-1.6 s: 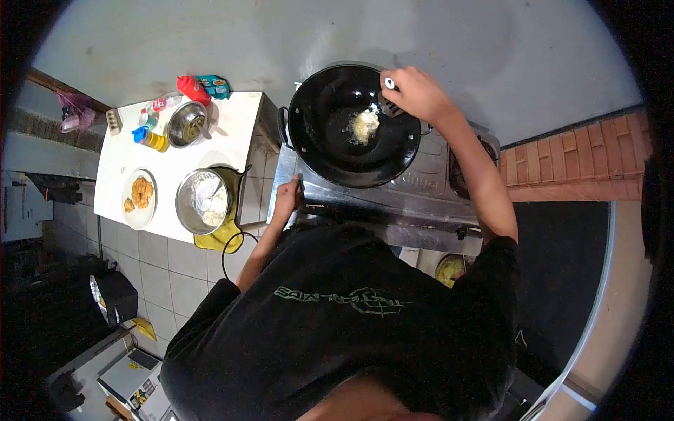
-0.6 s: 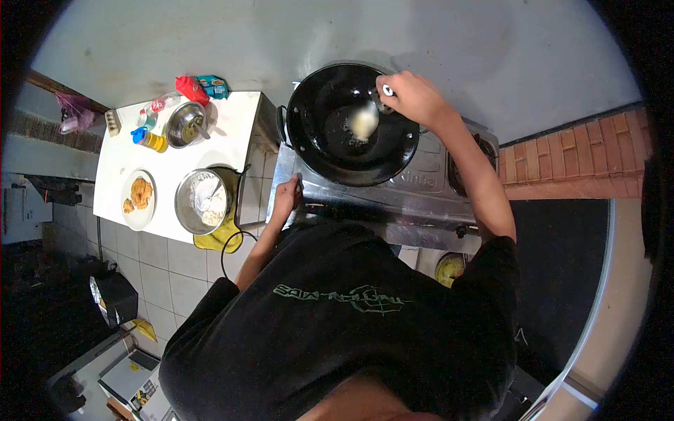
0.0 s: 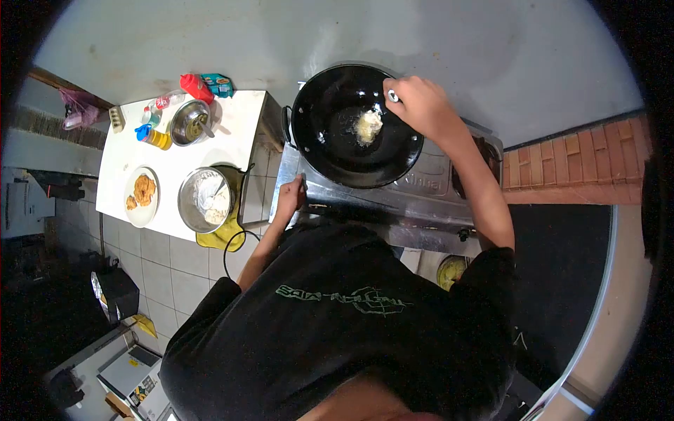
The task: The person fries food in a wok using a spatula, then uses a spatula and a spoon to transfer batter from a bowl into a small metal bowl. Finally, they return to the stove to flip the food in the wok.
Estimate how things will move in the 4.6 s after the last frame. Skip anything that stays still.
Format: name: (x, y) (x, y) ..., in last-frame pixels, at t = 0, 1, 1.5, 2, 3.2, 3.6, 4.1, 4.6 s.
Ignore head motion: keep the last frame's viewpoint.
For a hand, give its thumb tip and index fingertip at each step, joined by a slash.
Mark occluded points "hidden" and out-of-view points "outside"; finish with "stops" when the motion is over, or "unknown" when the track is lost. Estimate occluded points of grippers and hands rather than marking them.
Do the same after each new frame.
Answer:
slotted metal spatula: (385, 104) (365, 122) (378, 111) (400, 99) (396, 110) (384, 111) (400, 123) (406, 127)
right hand: (391, 100)/(393, 94) (389, 92)/(387, 97) (415, 84)/(411, 91) (398, 80)/(399, 80) (414, 94)/(419, 99) (423, 131)/(424, 145) (460, 149)/(446, 142) (452, 146)/(440, 158)

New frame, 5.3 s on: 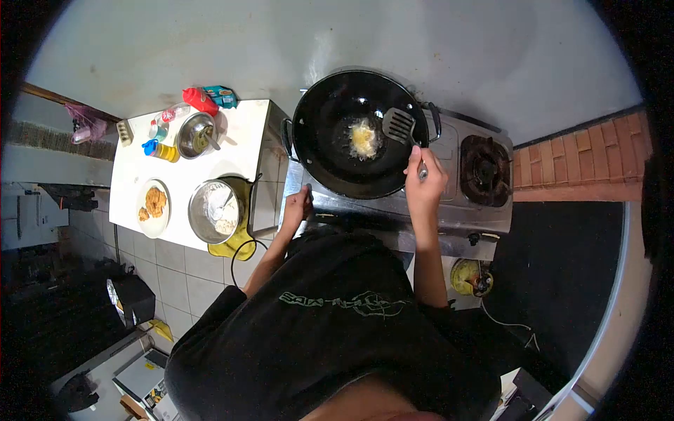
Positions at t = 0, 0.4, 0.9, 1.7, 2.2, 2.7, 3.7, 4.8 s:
slotted metal spatula: (405, 136) (404, 136) (397, 143) (408, 147) (407, 150) (398, 162) (403, 164) (360, 163)
left hand: (304, 184)/(303, 203) (304, 184)/(304, 202) (304, 184)/(304, 202) (304, 184)/(303, 202) (304, 184)/(302, 203) (303, 184)/(304, 204) (301, 184)/(303, 202) (293, 191)/(297, 209)
right hand: (415, 148)/(417, 158) (413, 144)/(415, 152) (401, 142)/(406, 151) (420, 144)/(422, 153) (418, 150)/(419, 154) (408, 156)/(419, 170) (415, 158)/(426, 170) (390, 169)/(392, 166)

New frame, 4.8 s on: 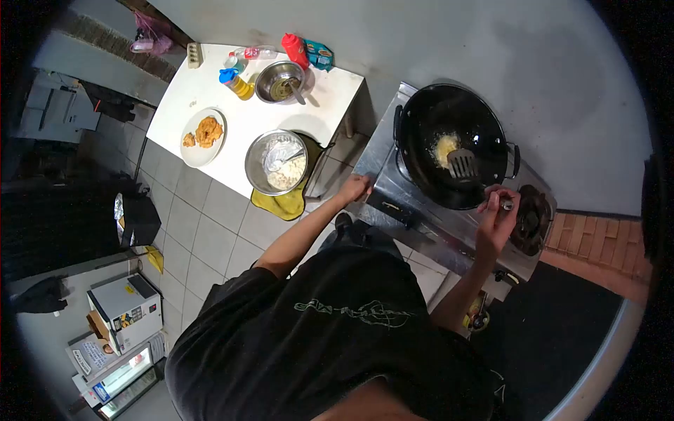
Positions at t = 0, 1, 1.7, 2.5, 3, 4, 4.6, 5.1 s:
slotted metal spatula: (473, 176) (496, 185) (508, 202) (497, 195) (499, 199) (497, 182) (503, 180) (503, 178)
left hand: (371, 172)/(369, 190) (387, 177)/(383, 199) (389, 169)/(393, 194) (389, 168)/(394, 193) stops
right hand: (495, 191)/(496, 189) (513, 182)/(514, 182) (525, 198)/(524, 196) (517, 172)/(518, 171) (519, 186)/(520, 185) (509, 164)/(512, 161) (513, 162)/(515, 160) (517, 161)/(518, 159)

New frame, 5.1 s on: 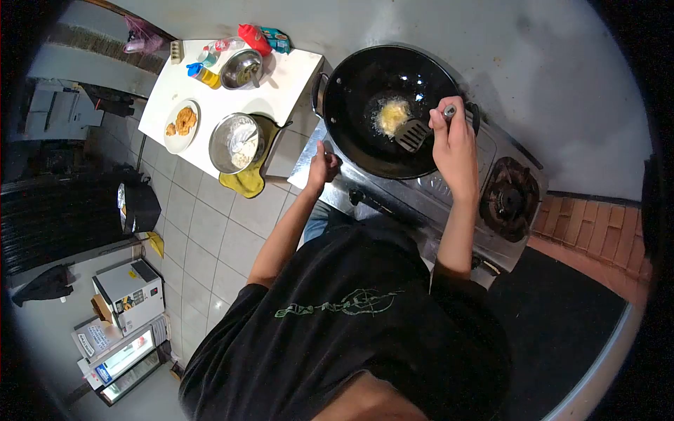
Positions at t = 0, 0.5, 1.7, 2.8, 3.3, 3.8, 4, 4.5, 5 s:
slotted metal spatula: (421, 131) (422, 133) (423, 130) (421, 131) (427, 137) (429, 141) (430, 145) (434, 150) (435, 144)
left hand: (318, 137)/(328, 164) (317, 137)/(329, 165) (319, 137)/(329, 164) (323, 139)/(328, 164) (325, 141)/(331, 166) (327, 141)/(330, 165) stops
right hand: (436, 106)/(443, 106) (435, 108)/(440, 109) (438, 107)/(444, 106) (440, 108)/(445, 109) (446, 114)/(450, 115) (446, 116)/(451, 117) (449, 117)/(453, 117) (450, 121)/(457, 121) (451, 117)/(456, 115)

